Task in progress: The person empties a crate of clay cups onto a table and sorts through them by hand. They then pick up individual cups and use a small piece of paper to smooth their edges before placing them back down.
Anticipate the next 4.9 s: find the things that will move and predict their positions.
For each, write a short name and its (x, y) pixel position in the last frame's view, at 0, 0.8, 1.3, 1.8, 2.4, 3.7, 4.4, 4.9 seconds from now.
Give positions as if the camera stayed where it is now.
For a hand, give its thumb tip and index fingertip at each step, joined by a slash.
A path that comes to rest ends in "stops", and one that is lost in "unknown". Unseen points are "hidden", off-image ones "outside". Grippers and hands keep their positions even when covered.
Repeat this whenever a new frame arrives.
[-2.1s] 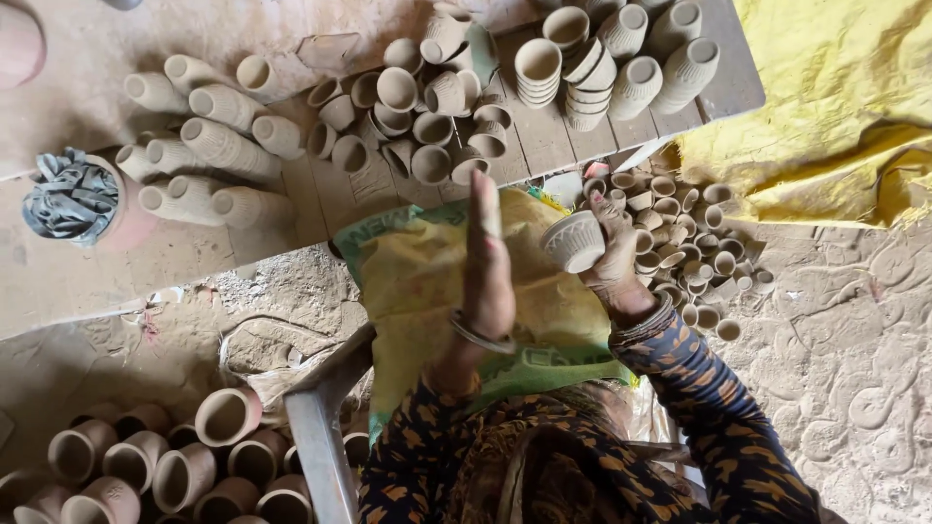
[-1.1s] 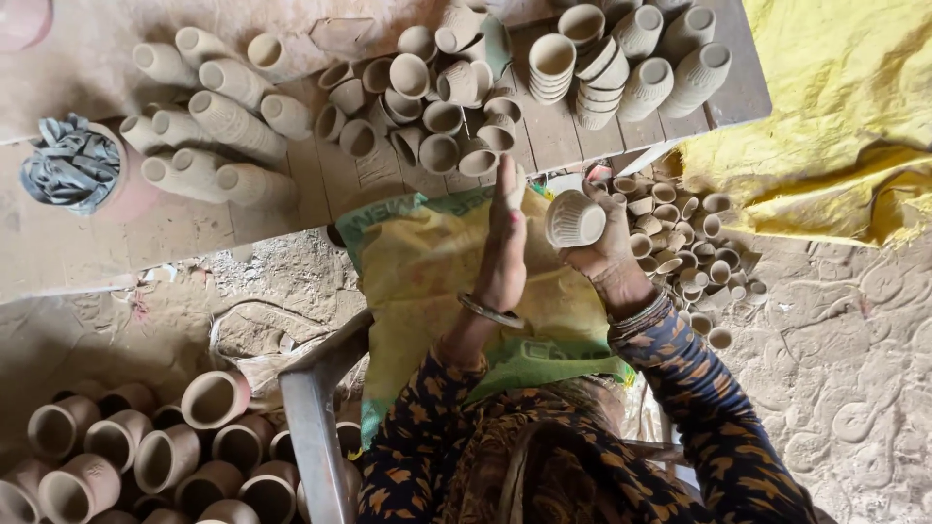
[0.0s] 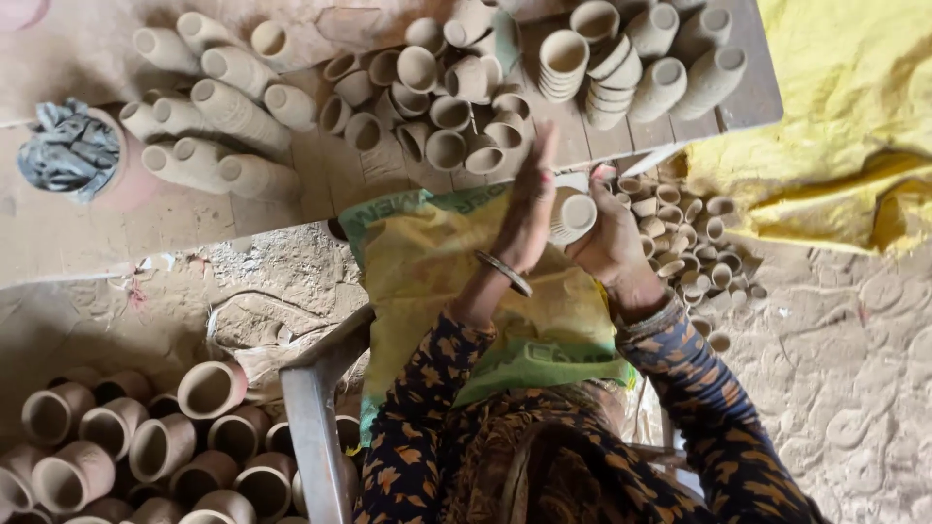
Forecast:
small ribbed clay cup: (574, 214) (570, 223) (568, 228) (545, 203) (549, 207) (564, 221) (571, 215) (576, 210)
left hand: (538, 171)/(540, 121) (584, 179)/(570, 131) (539, 157)/(531, 114) (485, 180)/(520, 148) (518, 201)/(524, 143) (478, 170)/(486, 130) (584, 182)/(571, 134) (553, 175)/(547, 123)
right hand: (601, 185)/(575, 181) (621, 212)/(606, 159) (591, 195)/(567, 184) (549, 231)/(541, 205) (548, 239)/(544, 219) (591, 197)/(583, 194) (593, 193)/(577, 187) (601, 193)/(591, 177)

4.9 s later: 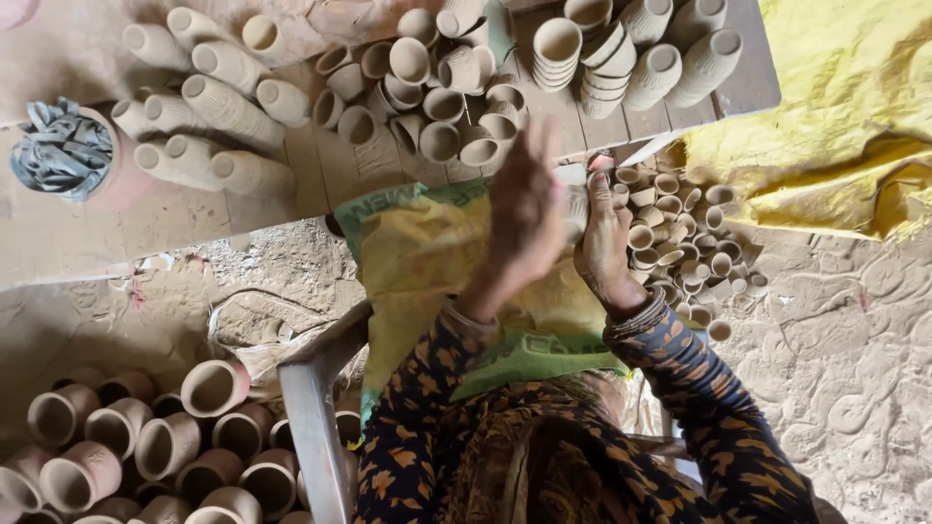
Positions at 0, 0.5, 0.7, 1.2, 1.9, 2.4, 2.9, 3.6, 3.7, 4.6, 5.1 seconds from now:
small ribbed clay cup: (575, 208) (580, 211) (590, 216) (584, 219) (575, 222) (574, 224) (574, 226) (592, 229) (599, 229) stops
small piece of sandpaper: hidden hidden hidden hidden (499, 241) hidden hidden (386, 241) (387, 247) (535, 256) (535, 248)
left hand: (551, 174)/(545, 120) (495, 163)/(492, 117) (562, 220)/(546, 160) (601, 208)/(603, 159) (476, 154)/(478, 104) (594, 235)/(590, 181) (525, 206)/(554, 163) (327, 228)/(356, 176) (332, 232)/(359, 187) (609, 280)/(617, 245) (613, 271)/(624, 237)
right hand: (600, 190)/(590, 174) (606, 184)/(587, 177) (600, 184)/(581, 172) (597, 205)/(574, 166) (607, 196)/(587, 196) (591, 200)/(590, 188) (611, 205)/(589, 204) (627, 204)/(582, 187) (635, 208)/(588, 186) (632, 214)/(591, 211) (616, 217)/(601, 205)

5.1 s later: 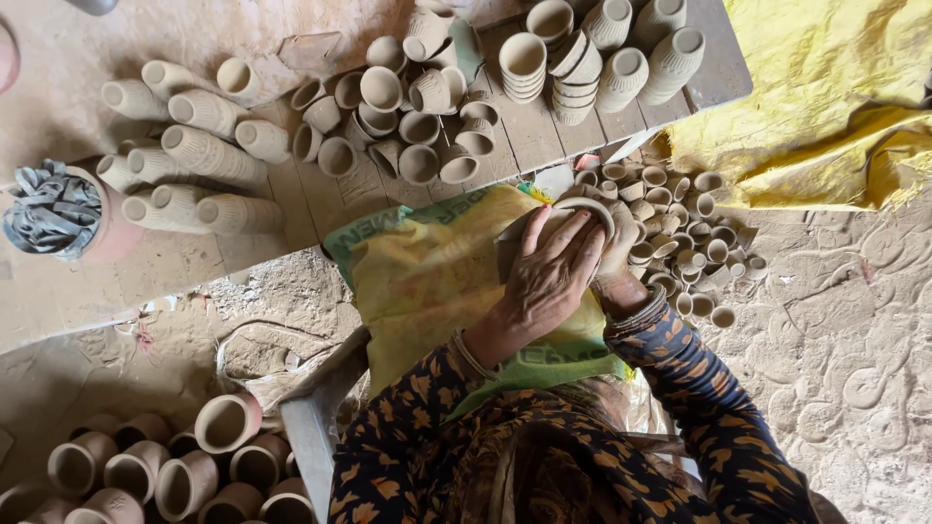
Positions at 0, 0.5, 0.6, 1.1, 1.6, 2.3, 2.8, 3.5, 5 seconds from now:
small ribbed clay cup: (582, 223) (582, 219) (583, 224) (585, 222) (583, 222) (577, 232) (610, 226) (557, 230) (540, 233)
small piece of sandpaper: (514, 247) (513, 244) (512, 245) (517, 245) (517, 244) (512, 249) (526, 267) (551, 256) (525, 270)
left hand: (594, 261)/(600, 227) (594, 256)/(599, 224) (591, 258)/(597, 230) (595, 255)/(598, 227) (597, 250)/(600, 227) (584, 255)/(593, 244) (529, 258)/(538, 228) (554, 269)/(555, 250) (537, 262)/(544, 252)
right hand: (593, 207)/(578, 196) (592, 205)/(573, 196) (598, 201)/(574, 194) (602, 204)/(579, 199) (600, 205)/(581, 199) (606, 197)/(576, 198) (652, 189)/(594, 176) (558, 220)/(539, 211) (549, 214)/(522, 216)

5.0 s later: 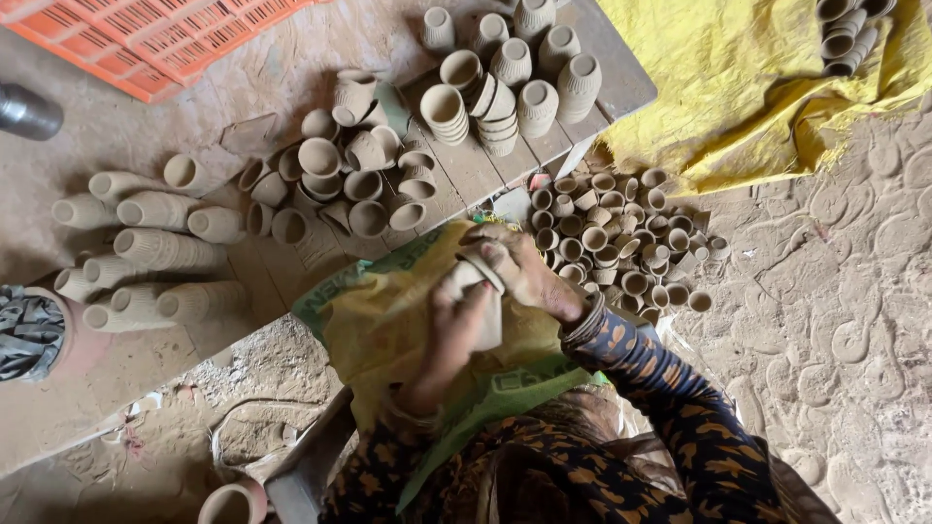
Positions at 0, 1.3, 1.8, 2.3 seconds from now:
small ribbed clay cup: (484, 262) (495, 224) (459, 281) (562, 208)
small piece of sandpaper: (479, 298) (390, 275) (439, 288) (316, 334)
left hand: (488, 288)/(494, 278) (404, 264)/(390, 256) (405, 277)/(409, 238) (275, 323)/(287, 299)
right hand: (486, 243)/(466, 249) (482, 242)/(490, 217) (483, 299)/(455, 257) (597, 189)/(566, 187)

